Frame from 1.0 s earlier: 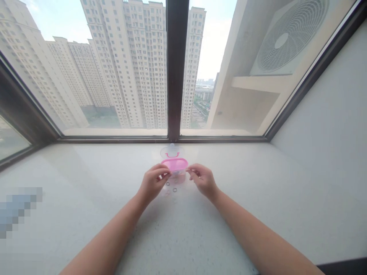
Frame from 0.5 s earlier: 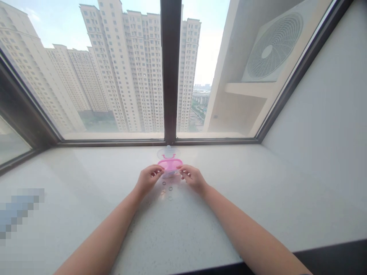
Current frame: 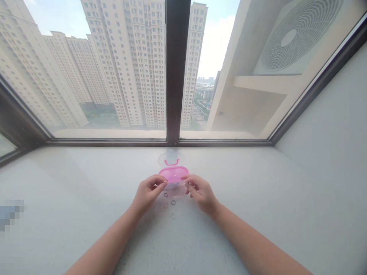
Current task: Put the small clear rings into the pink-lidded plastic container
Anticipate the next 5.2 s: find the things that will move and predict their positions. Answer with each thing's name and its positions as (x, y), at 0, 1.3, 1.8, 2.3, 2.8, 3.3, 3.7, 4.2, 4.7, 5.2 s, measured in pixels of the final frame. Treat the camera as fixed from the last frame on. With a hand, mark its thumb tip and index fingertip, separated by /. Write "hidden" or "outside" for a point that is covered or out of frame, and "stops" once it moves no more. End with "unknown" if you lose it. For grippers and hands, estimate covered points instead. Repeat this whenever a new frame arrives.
left hand: (167, 183)/(167, 185) (168, 179)/(167, 182) (167, 181)/(166, 182) (171, 183)/(170, 185) (173, 185)/(170, 187) (174, 186)/(171, 188) (173, 185)/(171, 188) (174, 186)/(171, 188) (168, 183)/(167, 185) (168, 182)/(166, 184)

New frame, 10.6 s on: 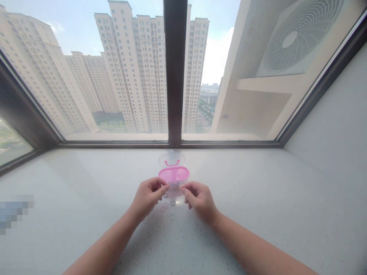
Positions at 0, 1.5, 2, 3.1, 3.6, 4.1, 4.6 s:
small pale translucent elastic ring: (175, 187) (175, 192) (177, 195) (176, 194) (175, 195) (179, 189) (186, 165)
left hand: (170, 186)/(168, 189) (174, 196)/(173, 200) (175, 200)/(175, 202) (173, 199)/(173, 201) (174, 196)/(172, 199) (168, 189)/(167, 184) (165, 188)/(168, 178)
right hand: (182, 189)/(181, 194) (181, 192)/(177, 196) (179, 197)/(174, 201) (178, 198)/(169, 194) (177, 198)/(174, 195) (179, 191)/(181, 194) (186, 165)/(189, 168)

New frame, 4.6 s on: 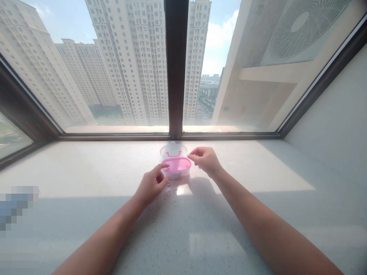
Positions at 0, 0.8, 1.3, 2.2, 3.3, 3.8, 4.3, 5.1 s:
left hand: (168, 178)/(170, 168) (168, 179)/(169, 168) (167, 179)/(169, 168) (167, 188)/(169, 191) (164, 185)/(165, 188) (170, 186)/(169, 186) (173, 188)/(174, 189) (172, 183)/(170, 187)
right hand: (188, 156)/(190, 158) (186, 162)/(186, 164) (188, 163)/(186, 163) (180, 192)/(181, 196) (181, 186)/(180, 188) (177, 186)/(178, 185) (177, 191)/(179, 189) (176, 187)/(178, 189)

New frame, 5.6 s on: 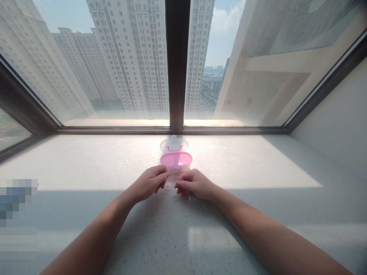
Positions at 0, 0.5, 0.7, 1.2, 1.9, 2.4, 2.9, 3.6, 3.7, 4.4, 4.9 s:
left hand: (169, 174)/(165, 183) (171, 174)/(167, 181) (172, 174)/(169, 179) (175, 180)/(174, 180) (174, 181)/(171, 179) (173, 182)/(171, 180) (172, 182)/(171, 179) (171, 184)/(171, 183) stops

